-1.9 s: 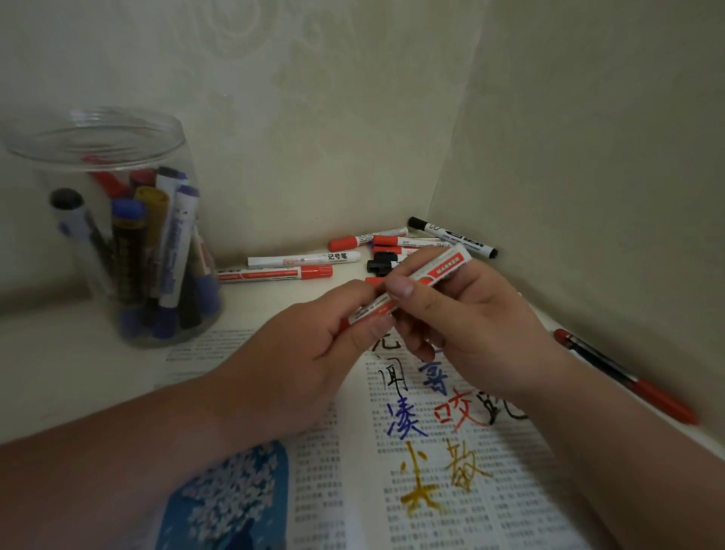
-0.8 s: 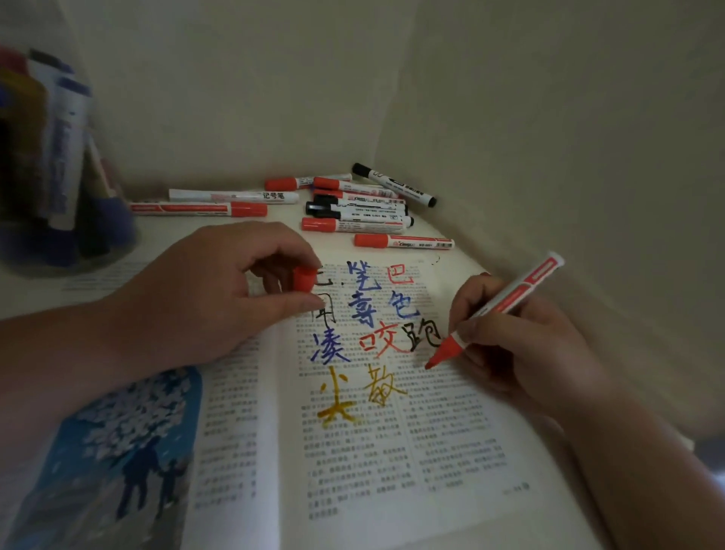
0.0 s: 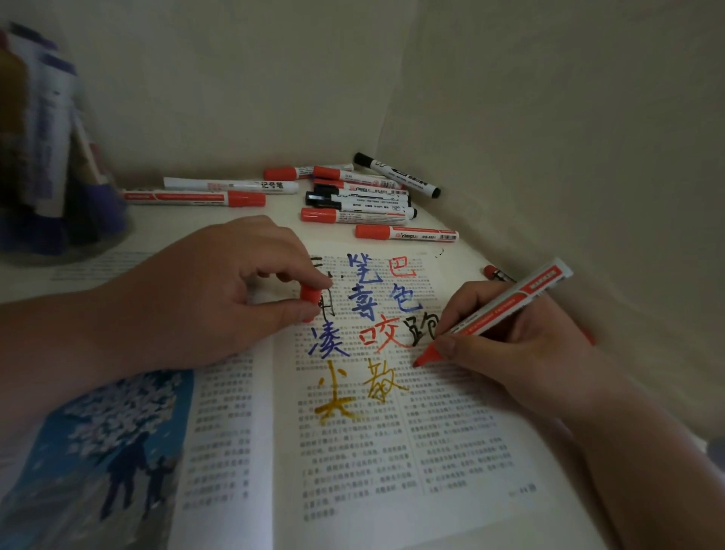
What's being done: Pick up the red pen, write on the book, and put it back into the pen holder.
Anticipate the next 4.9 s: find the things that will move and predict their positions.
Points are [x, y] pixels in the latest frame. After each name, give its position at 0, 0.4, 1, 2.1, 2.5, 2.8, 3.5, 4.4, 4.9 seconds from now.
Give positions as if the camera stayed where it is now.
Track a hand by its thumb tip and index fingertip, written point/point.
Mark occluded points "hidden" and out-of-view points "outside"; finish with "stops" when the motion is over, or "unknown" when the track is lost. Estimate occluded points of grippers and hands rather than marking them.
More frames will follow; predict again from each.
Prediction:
red whiteboard marker: [494, 313] [491, 310] [491, 318] [491, 320] [511, 301] [508, 306] [514, 308] [409, 157] [374, 200]
red marker cap: [310, 295] [307, 309] [305, 294] [311, 270] [302, 265] [297, 259] [294, 265] [257, 184] [266, 210]
left hand: [325, 309]/[337, 288] [327, 290]/[331, 295] [319, 311]/[333, 281] [312, 282]/[315, 263] [315, 281]/[319, 259] [323, 274]/[311, 251] [305, 277]/[323, 258] [265, 198]/[246, 189] [291, 221]/[267, 206]
right hand: [427, 341]/[444, 345] [430, 335]/[439, 336] [432, 350]/[440, 346] [436, 358]/[446, 356] [441, 332]/[459, 334] [449, 340]/[455, 340] [456, 345]/[470, 346] [389, 141]/[408, 148] [367, 189]/[362, 188]

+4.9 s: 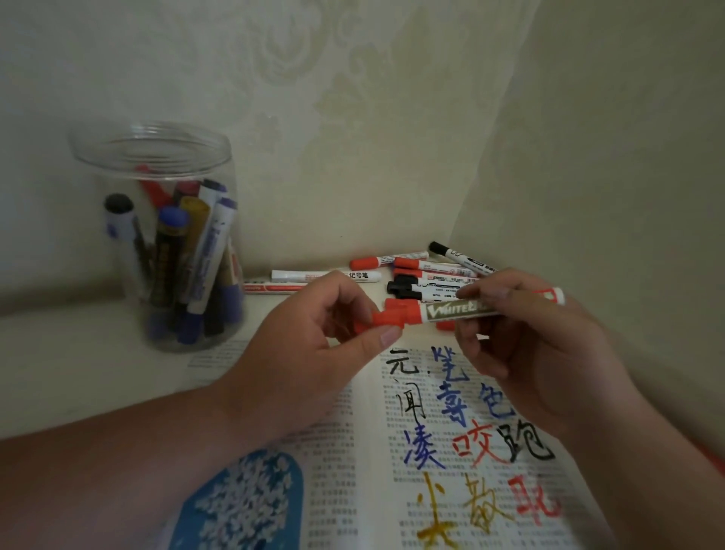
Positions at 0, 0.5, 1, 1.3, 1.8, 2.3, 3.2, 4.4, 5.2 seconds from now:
red whiteboard marker: [470, 307] [412, 328] [390, 336] [399, 300] [333, 95] [116, 190] [136, 246] stops
red whiteboard marker: [455, 327] [455, 327] [455, 327] [455, 327] [455, 327] [457, 326] [459, 324] [429, 308] [426, 314]
red marker cap: [378, 322] [350, 308] [345, 322] [338, 298] [262, 120] [121, 258] hidden hidden hidden
red marker cap: [446, 325] [446, 325] [446, 325] [446, 325] [446, 325] [447, 325] [447, 323] [367, 332] [369, 338]
left hand: [401, 334]/[378, 317] [369, 284]/[368, 315] [352, 272]/[339, 331] [371, 289]/[355, 291] [320, 262]/[325, 285] [326, 277]/[327, 297] [365, 309]/[355, 323] [400, 331]/[415, 307] [416, 330]/[436, 338]
right hand: [472, 306]/[467, 304] [412, 340]/[419, 319] [397, 324]/[400, 346] [453, 301]/[455, 296] [427, 87]/[429, 52] [170, 105]/[161, 120] [453, 326]/[430, 318] [442, 310]/[437, 303] [417, 303]/[410, 335]

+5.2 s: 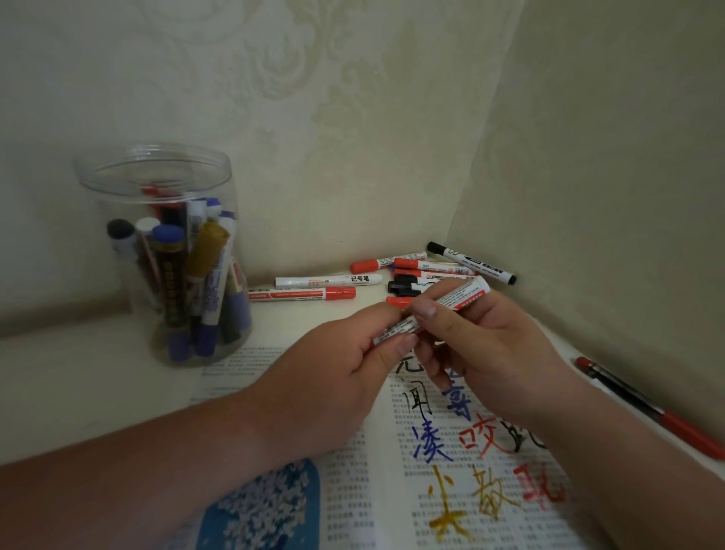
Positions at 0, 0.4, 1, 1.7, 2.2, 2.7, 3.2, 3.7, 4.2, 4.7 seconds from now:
red whiteboard marker: [428, 314] [432, 311] [493, 311] [537, 362] [570, 443] [545, 432] [545, 440] [536, 449] [551, 439] [561, 428]
open book: [377, 454] [377, 454] [405, 432] [389, 411] stops
left hand: [419, 330]/[439, 337] [425, 330]/[419, 326] [363, 327]/[317, 289] [435, 460]/[399, 339] outside/[440, 376] outside/[441, 383] stops
right hand: [419, 304]/[413, 334] [430, 281]/[430, 315] [486, 279]/[519, 310] [482, 335]/[506, 352] [487, 452]/[494, 444] [465, 441]/[484, 447] [467, 446]/[485, 451] [465, 465]/[481, 467] [483, 474]/[495, 467] [482, 447]/[505, 449]

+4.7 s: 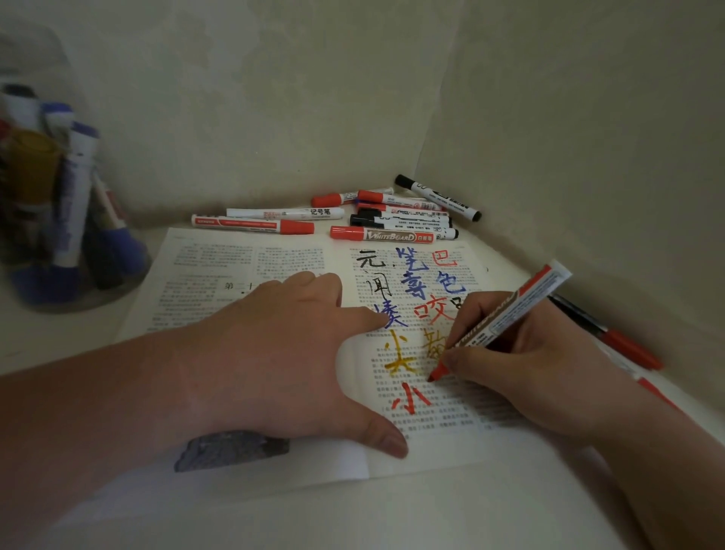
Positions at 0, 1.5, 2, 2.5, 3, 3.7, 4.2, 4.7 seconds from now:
red whiteboard marker: [500, 321] [468, 171] [466, 225] [382, 243] [345, 260] [357, 219] [250, 64] outside
red marker cap: hidden [348, 271] [345, 262] [310, 238] [277, 233] [299, 222] [150, 94] hidden
left hand: [414, 456]/[401, 305] [368, 289]/[355, 243] [370, 277]/[378, 248] [343, 224]/[332, 258] [305, 184]/[274, 269] [327, 215]/[324, 217] [257, 201]/[252, 211] [232, 163]/[226, 199]
right hand: [433, 361]/[453, 359] [428, 174]/[439, 182] [442, 228]/[442, 228] [404, 227]/[378, 221] [337, 260]/[344, 270] [414, 210]/[411, 190] [343, 11]/outside outside

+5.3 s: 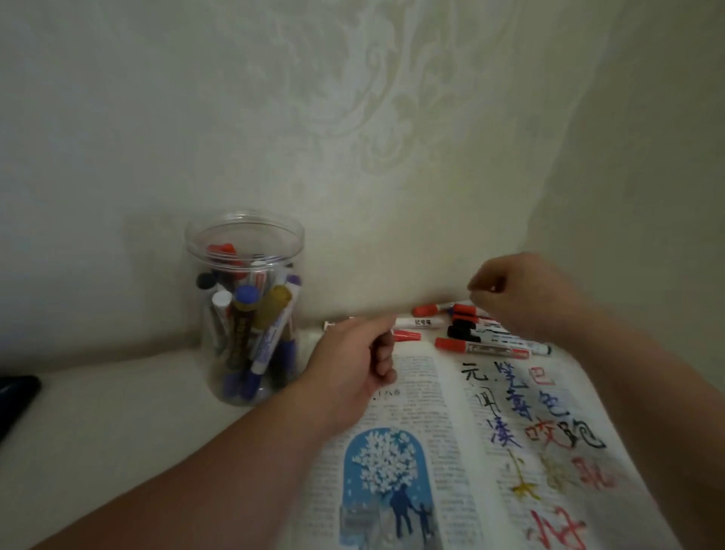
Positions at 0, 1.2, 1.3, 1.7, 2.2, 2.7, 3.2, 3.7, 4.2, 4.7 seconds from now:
red whiteboard marker: [483, 348] [493, 369] [499, 356] [486, 342] [485, 344] [605, 313] [635, 438] [665, 464] [648, 460] [654, 488]
red marker cap: [450, 345] [437, 375] [438, 374] [433, 372] [426, 370] [440, 362] [463, 411] [465, 422] stops
left hand: [396, 318]/[389, 337] [484, 381]/[479, 357] [479, 377]/[483, 359] [482, 362]/[482, 366] [494, 366]/[502, 359] [466, 380]/[497, 350] [518, 436]/[514, 418] [512, 456]/[518, 438] [504, 454]/[514, 421] [518, 455]/[513, 425]
right hand: [475, 288]/[467, 288] [500, 378]/[497, 369] [503, 360]/[505, 354] [492, 345]/[487, 346] [500, 339]/[498, 347] [586, 290]/[615, 316] [636, 466]/[607, 450] [625, 496]/[628, 489] [611, 495]/[616, 490] [625, 526]/[624, 521]

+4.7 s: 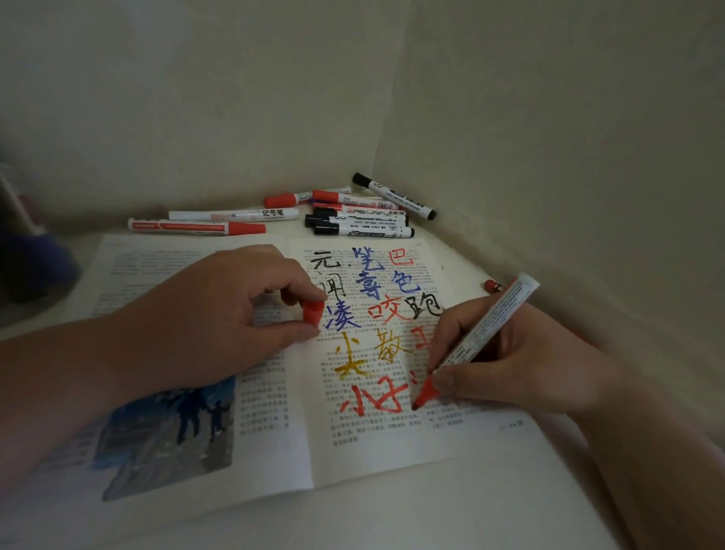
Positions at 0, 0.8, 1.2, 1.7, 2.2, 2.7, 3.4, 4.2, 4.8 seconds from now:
red whiteboard marker: [477, 340] [493, 316] [486, 331] [496, 328] [500, 328] [540, 273] [407, 200] [324, 225] [259, 254]
red marker cap: [313, 312] [312, 312] [313, 312] [313, 311] [313, 311] [316, 312] [292, 268] hidden hidden
left hand: [329, 330]/[331, 300] [327, 322]/[328, 300] [325, 327]/[330, 297] [329, 323]/[329, 301] [324, 327]/[330, 302] [324, 332]/[336, 286] [306, 283]/[302, 241] [289, 223]/[276, 255] [209, 165]/[238, 223]
right hand: [430, 378]/[431, 373] [438, 354]/[448, 344] [437, 370]/[444, 363] [455, 368]/[461, 366] [459, 370]/[468, 366] [465, 305]/[480, 306] [366, 215]/[372, 221] [328, 221]/[317, 209] [276, 240]/[281, 280]

